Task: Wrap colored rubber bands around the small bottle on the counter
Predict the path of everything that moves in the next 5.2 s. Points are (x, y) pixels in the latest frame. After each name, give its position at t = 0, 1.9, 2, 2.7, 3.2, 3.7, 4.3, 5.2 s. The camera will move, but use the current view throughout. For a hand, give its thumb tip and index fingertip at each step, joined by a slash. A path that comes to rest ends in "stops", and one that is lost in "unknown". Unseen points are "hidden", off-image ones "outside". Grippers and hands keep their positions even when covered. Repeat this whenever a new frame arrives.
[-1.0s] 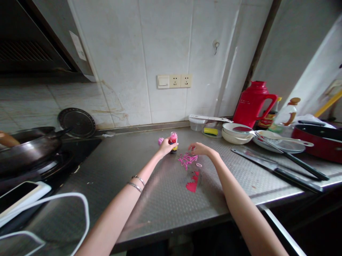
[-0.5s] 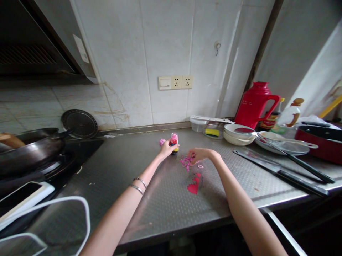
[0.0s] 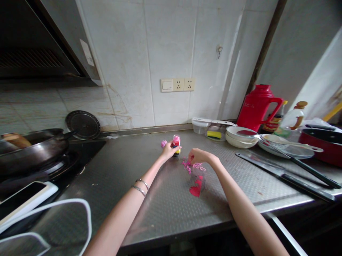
small clear bottle with colored bands: (176, 146) (168, 153) stops
left hand: (181, 148)/(179, 144) (173, 155)/(171, 152) stops

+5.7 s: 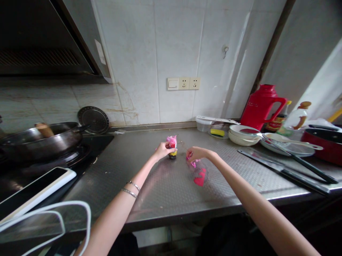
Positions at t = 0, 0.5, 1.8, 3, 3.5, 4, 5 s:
right hand: (190, 162)/(188, 161) (193, 164)/(190, 166) (169, 131)/(173, 139) (204, 164)/(202, 161) (204, 160)/(201, 156) (198, 159)/(194, 158) (192, 157)/(189, 159)

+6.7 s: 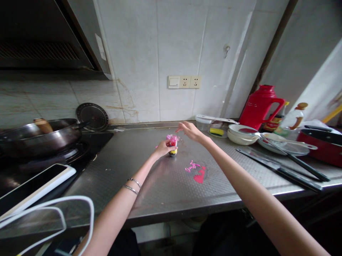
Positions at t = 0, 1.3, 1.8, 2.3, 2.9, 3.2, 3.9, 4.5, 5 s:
small clear bottle with colored bands: (173, 146) (173, 146) (173, 146) (173, 146) (173, 147) (173, 147) (173, 146) (168, 141) (153, 146)
bunch of pink rubber bands: (192, 166) (188, 168) (191, 161) (191, 161) (172, 136) (170, 137) hidden hidden hidden
left hand: (177, 149)/(177, 144) (178, 148)/(176, 145) (178, 148)/(176, 145) (178, 149)/(176, 145) (177, 149)/(176, 145) (177, 149)/(176, 145) (178, 148)/(177, 144) (173, 144)/(172, 139) (158, 149)/(157, 143)
right hand: (179, 124)/(177, 132) (190, 169)/(185, 170) (193, 162)/(190, 163) (193, 162)/(190, 164) (176, 135)/(174, 135) (171, 132)/(175, 139) (179, 154)/(178, 152) (181, 148)/(177, 147) (156, 134)/(153, 134)

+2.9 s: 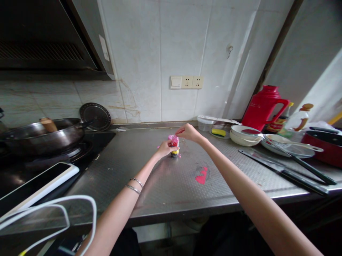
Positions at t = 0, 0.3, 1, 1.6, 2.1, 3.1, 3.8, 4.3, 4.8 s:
small clear bottle with colored bands: (175, 147) (175, 147) (175, 147) (170, 141) (156, 146) (154, 150) stops
left hand: (179, 149)/(178, 145) (179, 149)/(178, 145) (180, 149)/(179, 144) (175, 144)/(174, 139) (160, 149)/(159, 143) (158, 152)/(158, 147) stops
right hand: (178, 135)/(176, 136) (173, 132)/(177, 139) (181, 155)/(180, 153) (182, 149)/(179, 148) (158, 134)/(155, 134) (176, 141)/(176, 139) (173, 145)/(171, 143) (162, 145)/(159, 145) (160, 147)/(162, 149)

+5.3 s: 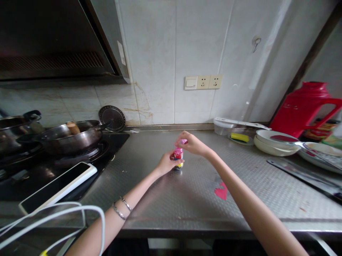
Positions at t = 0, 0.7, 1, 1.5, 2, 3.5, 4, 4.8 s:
pink bottle cap: (184, 142) (184, 142) (184, 142) (184, 142) (186, 144) (181, 147) (184, 140) (191, 161)
right hand: (177, 144)/(177, 145) (179, 142)/(179, 150) (184, 132)/(180, 139) (185, 144)/(183, 141) (184, 143)/(184, 141) (183, 149)/(179, 140) (186, 142)/(183, 134) (192, 151)/(188, 147)

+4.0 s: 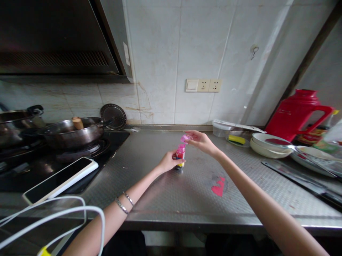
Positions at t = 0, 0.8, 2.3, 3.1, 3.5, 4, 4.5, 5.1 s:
pink bottle cap: (185, 139) (190, 159) (190, 159) (191, 158) (191, 138) (182, 142) (183, 144) (183, 146)
right hand: (186, 140)/(184, 133) (191, 150)/(188, 147) unknown

